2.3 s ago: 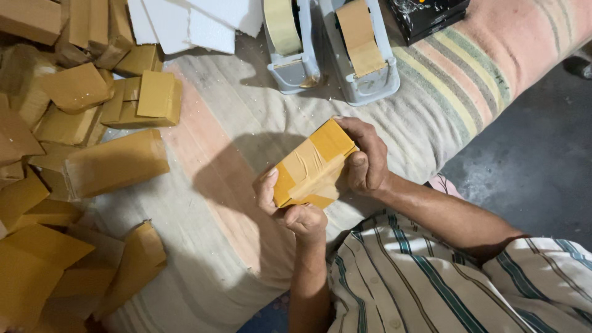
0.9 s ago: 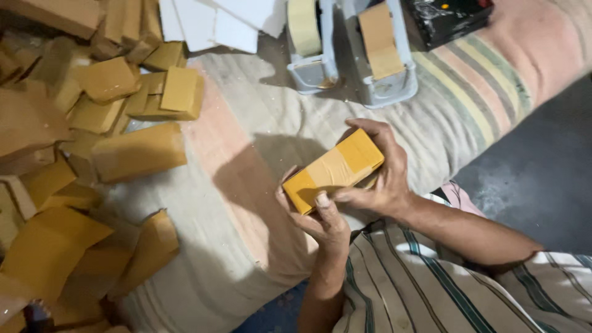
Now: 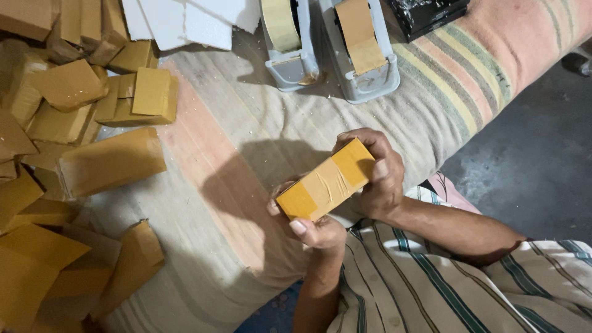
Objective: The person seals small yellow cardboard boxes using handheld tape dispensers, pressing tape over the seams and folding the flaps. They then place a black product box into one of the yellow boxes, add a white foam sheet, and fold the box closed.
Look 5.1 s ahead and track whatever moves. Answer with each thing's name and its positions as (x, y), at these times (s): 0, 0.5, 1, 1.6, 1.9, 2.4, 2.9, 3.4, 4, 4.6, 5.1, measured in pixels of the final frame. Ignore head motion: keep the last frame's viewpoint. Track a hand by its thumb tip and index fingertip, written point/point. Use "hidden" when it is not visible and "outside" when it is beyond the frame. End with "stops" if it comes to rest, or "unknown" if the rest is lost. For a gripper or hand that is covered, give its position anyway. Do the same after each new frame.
taped yellow cardboard box: (327, 180) (324, 180) (308, 158) (299, 152) (300, 153) (299, 152) (300, 156) (303, 157) (300, 153) (310, 159) (315, 150)
left hand: (295, 220)/(292, 184) (318, 217)/(295, 179) (315, 189)/(297, 175) (282, 177)/(289, 167) (288, 181)/(289, 169) (291, 179)/(285, 168) (282, 173)/(280, 163) (296, 204)/(277, 175) (298, 206)/(276, 182) (301, 198)/(281, 179) (260, 129)/(264, 124)
right hand: (384, 163)/(346, 140) (391, 146)/(342, 143) (369, 153)/(341, 141) (342, 141)/(335, 135) (346, 145)/(335, 134) (343, 148)/(335, 136) (334, 154)/(341, 137) (280, 176)/(274, 130) (292, 195)/(277, 151) (270, 159)/(259, 130) (336, 142)/(360, 97)

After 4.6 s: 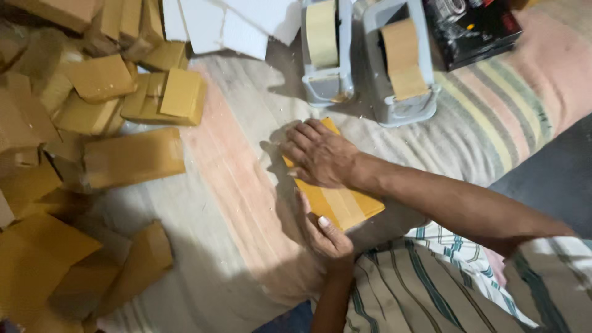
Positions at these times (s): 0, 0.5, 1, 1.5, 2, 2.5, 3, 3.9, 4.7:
taped yellow cardboard box: (333, 178) (338, 168) (322, 175) (328, 176) (322, 174) (320, 171) (321, 172) (337, 198) hidden
left hand: (321, 218)/(301, 195) (284, 142)/(288, 136) (274, 183)/(264, 165) (289, 163)/(282, 163) (331, 206)/(294, 172) (332, 212)/(289, 178) (292, 182)/(265, 173) (257, 225)/(268, 187) (284, 197)/(288, 185)
right hand: (292, 173)/(283, 142) (361, 163)/(391, 121) (315, 168)/(326, 127) (304, 162)/(315, 141) (320, 190)/(323, 143) (340, 204)/(329, 147) (358, 206)/(368, 148) (384, 203)/(375, 179) unknown

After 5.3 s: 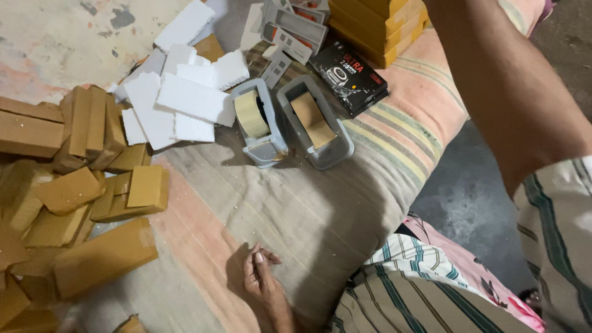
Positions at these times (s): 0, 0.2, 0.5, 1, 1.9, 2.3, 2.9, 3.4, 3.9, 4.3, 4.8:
open yellow cardboard box: outside outside outside outside outside (194, 261) (236, 247) (253, 248) (261, 242) (262, 240) (266, 233)
left hand: (258, 256)/(259, 244) (260, 257)/(262, 246) (268, 250)/(269, 241) (259, 254)/(264, 242) outside (234, 281)/(215, 273) (253, 290)/(225, 293) (262, 245)/(228, 241) (272, 240)/(235, 237) (240, 246)/(230, 234) (226, 253)/(235, 227)

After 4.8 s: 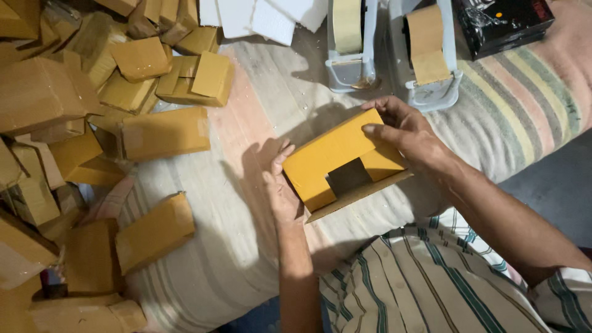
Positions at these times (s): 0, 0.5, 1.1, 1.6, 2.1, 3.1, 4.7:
open yellow cardboard box: (344, 164) (341, 159) (321, 138) (338, 154) (339, 153) (339, 154) (337, 149)
left hand: (275, 168)/(288, 146) (289, 164)/(290, 150) (305, 176)/(250, 167) (302, 173)/(293, 157) (321, 169)/(306, 141) (294, 176)/(292, 156) (295, 176)/(287, 137)
right hand: (367, 126)/(362, 107) (368, 169)/(367, 113) (370, 154)/(368, 98) (398, 161)/(373, 153) (368, 167)/(362, 152) (386, 134)/(382, 129) outside

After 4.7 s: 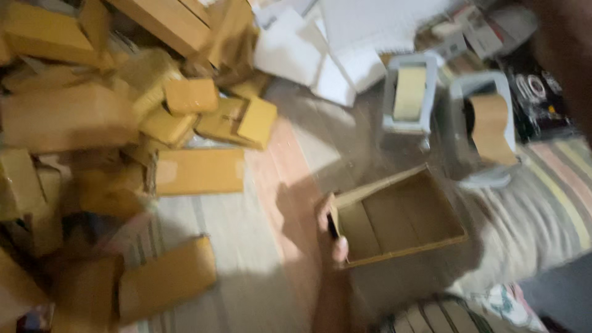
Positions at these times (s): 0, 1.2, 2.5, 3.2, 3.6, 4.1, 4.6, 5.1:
open yellow cardboard box: (396, 217) (382, 214) (383, 215) (401, 223) (381, 219) (380, 220) (385, 221) (381, 225)
white foam sheet: hidden (391, 192) (380, 216) (397, 221) (380, 228) (381, 227) (386, 228) (378, 225)
left hand: (340, 238)/(329, 193) (400, 250)/(415, 186) (393, 225)/(408, 221) (377, 232)/(390, 227) (372, 234)/(371, 233) (359, 231)/(378, 223) (364, 234)/(377, 233) (366, 243)/(381, 238)
right hand: (475, 22)/outside (409, 235)/(410, 206) (450, 220)/(442, 201) (481, 217)/(473, 183) (403, 220)/(389, 206) (411, 216)/(397, 201) (414, 221)/(401, 203) (400, 226)/(396, 216)

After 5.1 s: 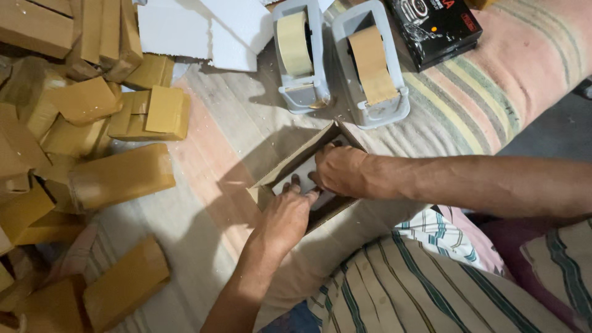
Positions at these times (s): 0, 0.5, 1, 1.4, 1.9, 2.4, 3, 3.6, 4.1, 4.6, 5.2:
open yellow cardboard box: (312, 181) (305, 180) (310, 175) (311, 177) (317, 173) (319, 177) (318, 179) (321, 170) stops
white foam sheet: (310, 181) (303, 182) (318, 171) (319, 172) (325, 171) (313, 180) (302, 191) hidden hidden hidden hidden
black ULTRA product box: (433, 23) (433, 23) (433, 23) (422, 4) (473, 90) (359, 162) (349, 146) (325, 167) (331, 162) (330, 165) (326, 167)
left hand: (299, 202)/(316, 192) (297, 201)/(310, 196) (288, 199)/(318, 182) (288, 194)/(313, 185) (300, 192)/(312, 192) (308, 195)/(304, 191) (276, 206)/(261, 186) (316, 191)/(288, 164) (334, 192)/(344, 132) (335, 176)/(364, 137) (332, 170)/(344, 156)
right hand: (329, 177)/(326, 168) (327, 178)/(324, 171) (396, 40)/(416, 21) (392, 44)/outside (504, 140)/(507, 60) (390, 180)/(341, 120) (378, 140)/(385, 119) (348, 155)/(358, 111) (372, 151)/(372, 119) (387, 150)/(388, 146) (384, 152)/(389, 151)

